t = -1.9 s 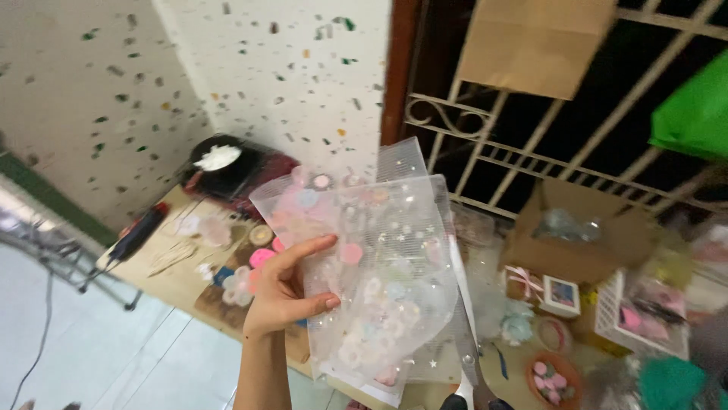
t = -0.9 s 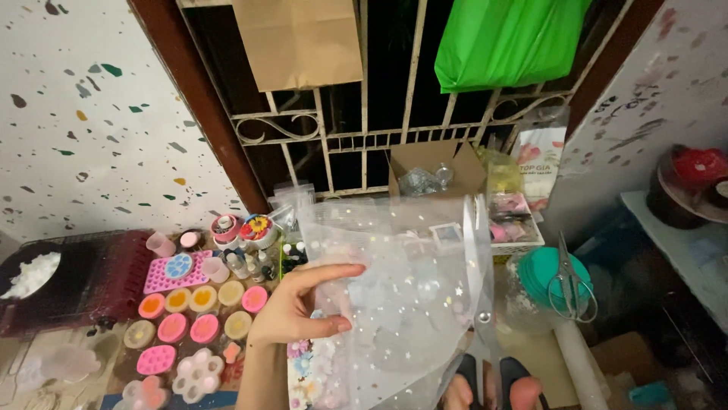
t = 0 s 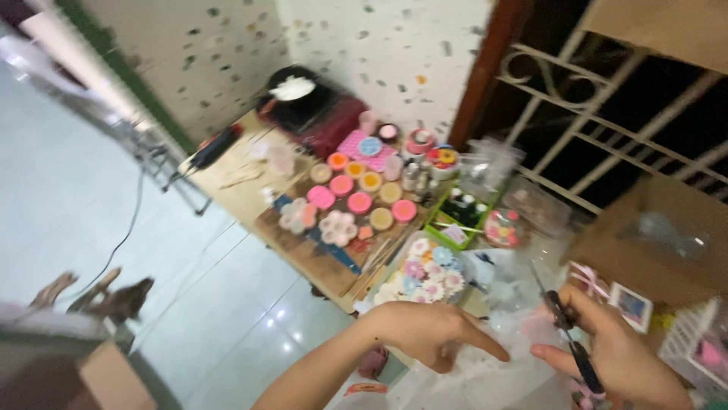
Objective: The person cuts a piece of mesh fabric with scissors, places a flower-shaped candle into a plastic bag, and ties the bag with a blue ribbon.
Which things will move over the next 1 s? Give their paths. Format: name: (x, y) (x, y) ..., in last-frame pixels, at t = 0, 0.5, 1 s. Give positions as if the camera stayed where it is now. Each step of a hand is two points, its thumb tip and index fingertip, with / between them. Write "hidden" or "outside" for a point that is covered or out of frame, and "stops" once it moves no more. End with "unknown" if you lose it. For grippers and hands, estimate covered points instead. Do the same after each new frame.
black-handled scissors: (562, 321) (632, 282) (705, 338)
sheet of white star-patterned mesh: (512, 359) (515, 324) (541, 280)
left hand: (444, 367)/(507, 359) (432, 326)/(449, 269) (383, 220)/(479, 219)
right hand: (530, 346)/(542, 311) (595, 305)/(600, 281) (622, 395)/(658, 392)

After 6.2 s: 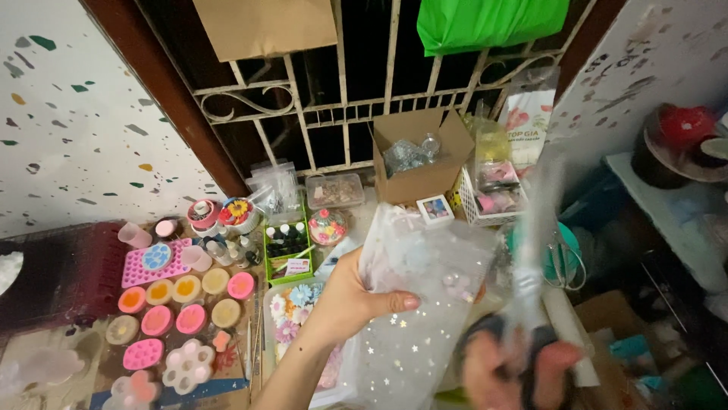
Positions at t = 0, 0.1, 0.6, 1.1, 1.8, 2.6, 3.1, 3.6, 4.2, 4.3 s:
black-handled scissors: (527, 282) (577, 276) (438, 324) stops
sheet of white star-patterned mesh: (415, 296) (403, 299) (296, 268) (359, 249) (352, 252) (357, 263) stops
left hand: (415, 302)/(412, 257) (401, 291)/(396, 255) (276, 274)/(267, 269) (342, 245)/(335, 232) (363, 293)/(355, 266) (368, 282)/(357, 256) (386, 236)/(384, 220) (371, 226)/(364, 218) (349, 261)/(341, 240) (345, 266)/(337, 242)
right hand: (572, 354)/(493, 365) (591, 319)/(521, 329) (442, 347)/(456, 343) (450, 349)/(460, 338) (380, 264)/(382, 261) (422, 209)/(423, 206) (396, 256)/(400, 227) (413, 236)/(417, 231) (433, 271)/(407, 262) (432, 267)/(416, 257)

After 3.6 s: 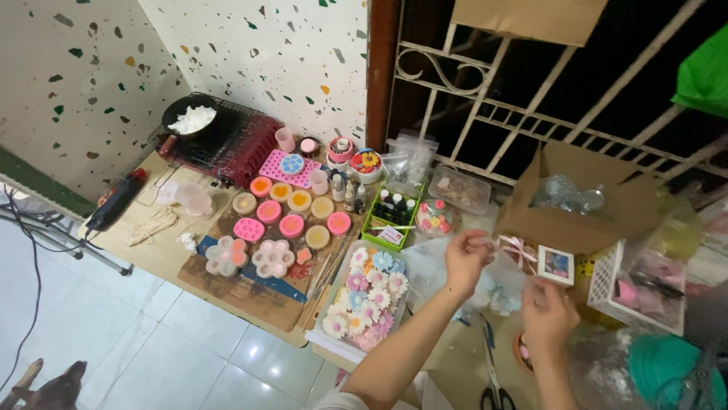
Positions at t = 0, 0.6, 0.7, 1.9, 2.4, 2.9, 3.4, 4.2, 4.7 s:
narrow translucent mesh strip: (506, 273) (509, 290) (507, 292) (263, 304) (296, 281) (389, 310) (472, 361) (472, 355) (484, 342)
white flower-shaped candle: hidden hidden hidden (378, 281) (392, 285) (491, 333) (509, 344) (500, 333) (488, 312)
left hand: (488, 247)/(485, 234) (468, 269)/(470, 245) (462, 270)/(466, 244) (250, 292)/(253, 290) (287, 278)/(296, 274) (395, 295)/(415, 293) (480, 296)/(506, 317) (485, 331)/(499, 313) (473, 316)/(487, 293)
right hand: (530, 283)/(537, 280) (538, 329)/(511, 302) (537, 324)/(522, 304) (369, 287)/(383, 270) (380, 284)/(388, 275) (493, 340)/(489, 331) (516, 354)/(529, 331) (504, 334)/(516, 316) (524, 345)/(529, 333)

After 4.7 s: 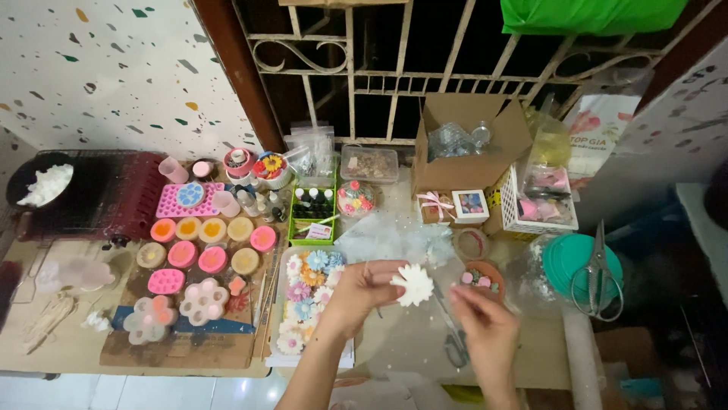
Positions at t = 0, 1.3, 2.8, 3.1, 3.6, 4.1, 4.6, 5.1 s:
narrow translucent mesh strip: (419, 313) (417, 303) (436, 233) (469, 238) (474, 236) (440, 263) (425, 289) (421, 268)
white flower-shaped candle: (413, 285) (419, 279) (435, 234) (476, 217) (479, 219) (443, 244) (439, 262) (426, 249)
left hand: (401, 294)/(408, 267) (409, 283)/(410, 246) (424, 284)/(435, 257) (399, 284)/(405, 275) (401, 311)/(407, 310) (442, 245)/(446, 230) (436, 264)/(438, 252) (423, 251)/(424, 243)
right hand: (453, 300)/(454, 288) (430, 279)/(434, 270) (444, 237)/(454, 221) (488, 215)/(497, 198) (490, 221)/(503, 198) (453, 242)/(468, 215) (477, 254)/(448, 239) (530, 238)/(490, 230)

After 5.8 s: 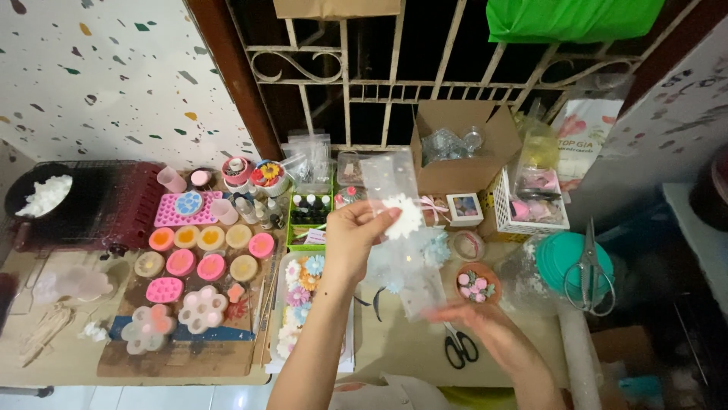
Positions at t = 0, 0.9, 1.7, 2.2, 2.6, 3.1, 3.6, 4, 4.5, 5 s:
narrow translucent mesh strip: (404, 237) (399, 218) (434, 323) (451, 277) (454, 283) (453, 296) (449, 297) (441, 272) (446, 263) (427, 276)
white flower-shaped candle: (399, 216) (369, 206) (451, 275) (448, 279) (440, 299) (442, 312) (438, 312) (436, 295) (433, 279) (422, 298)
left hand: (395, 214)/(392, 213) (356, 209)/(356, 213) (446, 265)/(441, 261) (442, 280)/(441, 274) (436, 305)/(436, 294) (424, 314)/(426, 304) (442, 331)/(446, 304) (414, 287)/(422, 269) (413, 312)/(392, 257) (421, 291)/(424, 288)
right hand: (471, 312)/(438, 320) (467, 324)/(482, 258) (457, 317)/(420, 302) (431, 327)/(437, 315) (450, 286)/(509, 228) (449, 292)/(494, 239) (454, 289)/(501, 245) (436, 308)/(442, 289) (470, 254)/(462, 253) (431, 271)/(427, 264)

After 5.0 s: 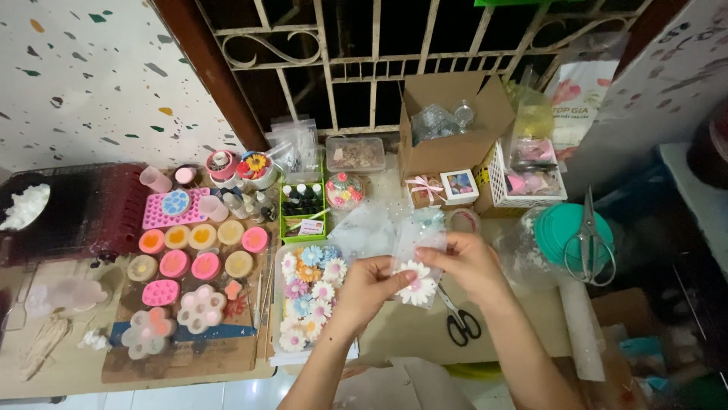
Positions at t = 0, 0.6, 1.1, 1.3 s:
narrow translucent mesh strip: (419, 260) (346, 328) (314, 338) (313, 335)
white flower-shaped candle: (415, 282) (348, 340) (323, 354) (321, 351)
left hand: (412, 276)/(416, 272) (346, 323)/(348, 328) (313, 335)/(321, 334) (305, 338)/(312, 335)
right hand: (423, 254)/(418, 247) (397, 282)/(395, 285) (393, 246)/(394, 249) (409, 240)/(409, 247)

